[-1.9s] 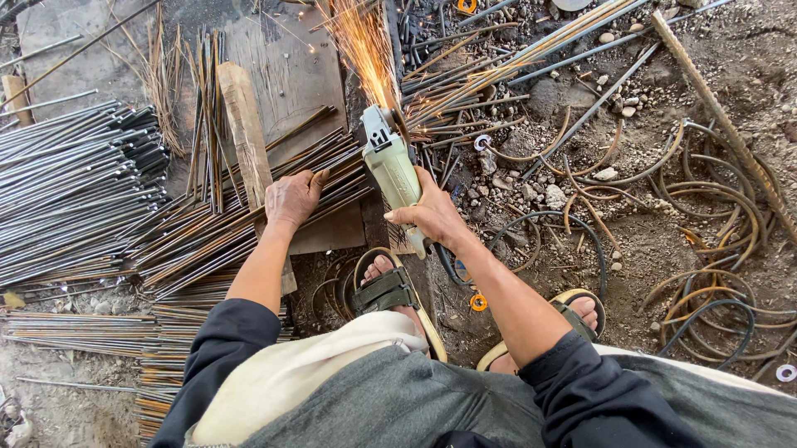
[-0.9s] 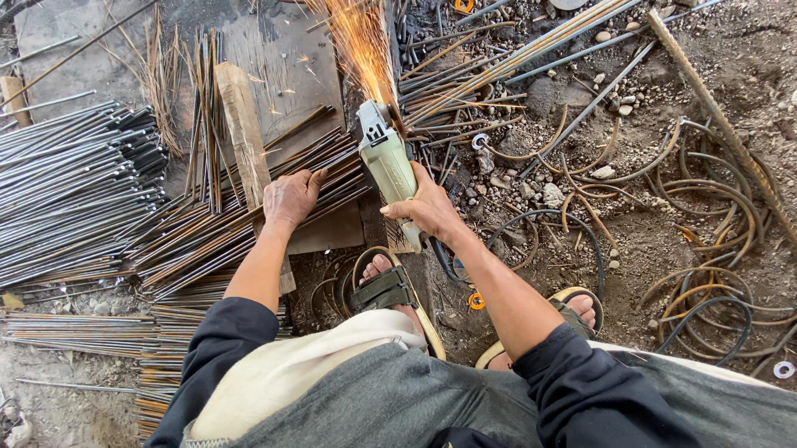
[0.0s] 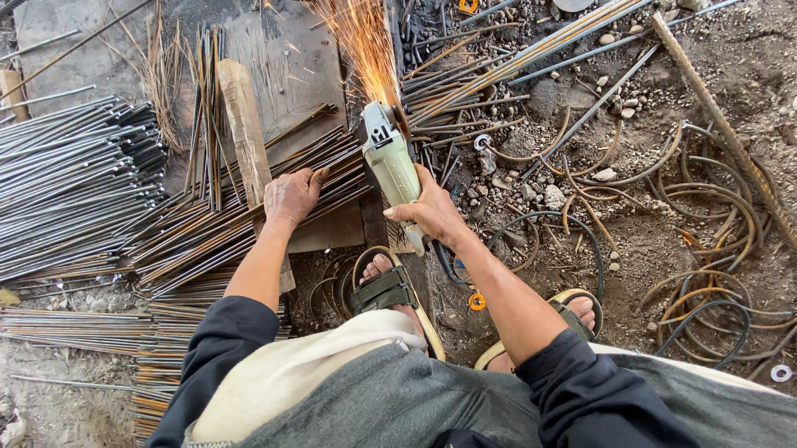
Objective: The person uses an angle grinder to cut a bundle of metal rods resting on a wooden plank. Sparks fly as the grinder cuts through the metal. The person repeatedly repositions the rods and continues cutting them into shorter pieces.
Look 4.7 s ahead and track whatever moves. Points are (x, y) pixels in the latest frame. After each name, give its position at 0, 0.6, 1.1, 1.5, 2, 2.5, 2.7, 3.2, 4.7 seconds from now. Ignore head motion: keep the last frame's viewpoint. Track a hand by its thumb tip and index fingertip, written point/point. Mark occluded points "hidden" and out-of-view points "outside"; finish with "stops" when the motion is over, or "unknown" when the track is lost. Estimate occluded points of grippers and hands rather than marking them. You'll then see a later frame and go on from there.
pale green angle grinder: (391, 164) (392, 166) (389, 162) (393, 167) (389, 163) (392, 166) (391, 163) (392, 166) (412, 151)
bundle of long metal rods: (467, 90) (469, 90) (466, 90) (468, 89) (466, 90) (467, 89) (466, 90) (467, 89) (526, 29)
right hand: (379, 212)/(406, 164) (381, 215)/(408, 166) (380, 210)/(405, 163) (385, 214)/(409, 167) (379, 212)/(405, 164) (385, 216)/(410, 168) (379, 213)/(406, 164) (385, 217)/(411, 168) (390, 195)/(422, 148)

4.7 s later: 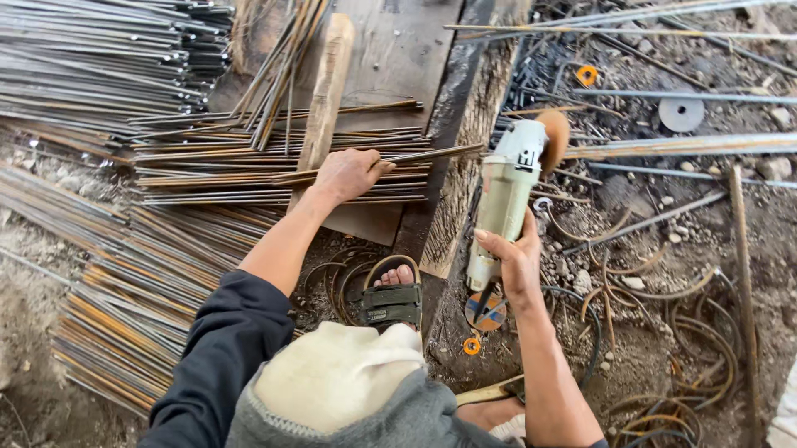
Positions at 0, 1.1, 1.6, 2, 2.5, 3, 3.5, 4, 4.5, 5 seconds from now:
pale green angle grinder: (508, 199) (512, 188) (537, 190) outside outside outside outside outside outside outside
bundle of long metal rods: (679, 147) (679, 147) (679, 147) (679, 147) (697, 144) (695, 141) (739, 140) (765, 140) (628, 125) (572, 142)
bunch of short metal rods: (386, 163) (286, 78) hidden hidden hidden hidden hidden hidden hidden hidden
left hand: (390, 164)/(374, 170) (304, 76)/(305, 79) (287, 47)/(284, 54) (525, 50)/(509, 67) (622, 147)/(608, 150) (584, 149)/(585, 141) (598, 155)/(581, 153) (628, 141)/(600, 157) (434, 126)/(406, 143) (380, 152)/(362, 155)
right hand: (474, 231)/(511, 197) (487, 222)/(510, 197) (505, 223)/(529, 200) (750, 269)/outside outside outside outside outside outside (790, 337)/outside

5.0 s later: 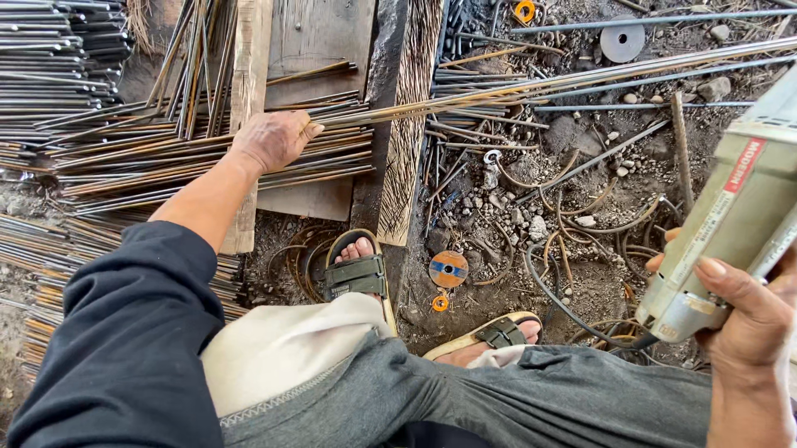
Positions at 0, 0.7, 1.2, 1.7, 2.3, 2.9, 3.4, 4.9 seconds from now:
pale green angle grinder: (735, 212) (574, 125) (427, 157) (411, 148) (410, 148) (412, 151) (409, 144) (412, 162)
bundle of long metal rods: (511, 91) (479, 103) (507, 99) (485, 102) (482, 103) (488, 104) (485, 104) (492, 110)
left hand: (317, 127)/(299, 132) (327, 138)/(298, 147) (332, 140)/(301, 147) (331, 140)/(297, 142) (331, 139)/(298, 143) (329, 131)/(302, 146) stops
right hand: (703, 269)/(718, 208) (536, 201)/(531, 140) (410, 216)/(447, 161) (407, 211)/(433, 158) (405, 207)/(430, 157) (401, 208)/(428, 160) (397, 204)/(424, 155) (399, 217)/(426, 171)

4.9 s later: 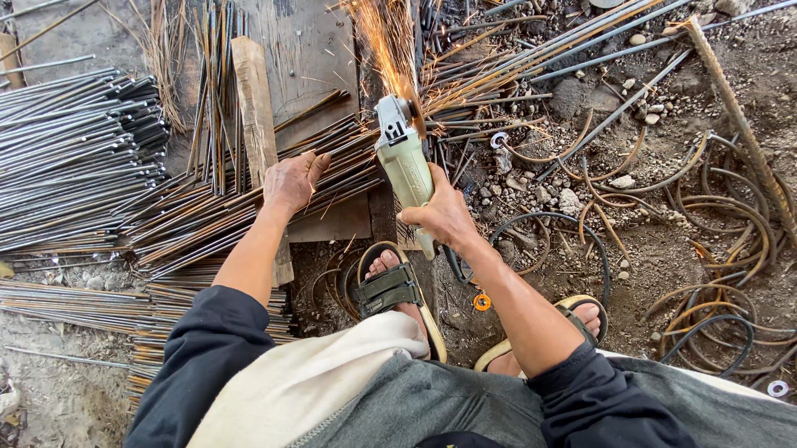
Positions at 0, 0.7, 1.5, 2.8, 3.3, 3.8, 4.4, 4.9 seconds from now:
pale green angle grinder: (405, 162) (399, 147) (400, 151) (399, 146) (402, 151) (405, 158) (399, 147) (402, 155)
right hand: (402, 217)/(423, 167) (394, 203)/(417, 152) (400, 208)/(422, 156) (395, 204)/(416, 154) (401, 209)/(419, 158) (400, 214)/(422, 163) (394, 204)/(415, 152) (401, 211)/(421, 161)

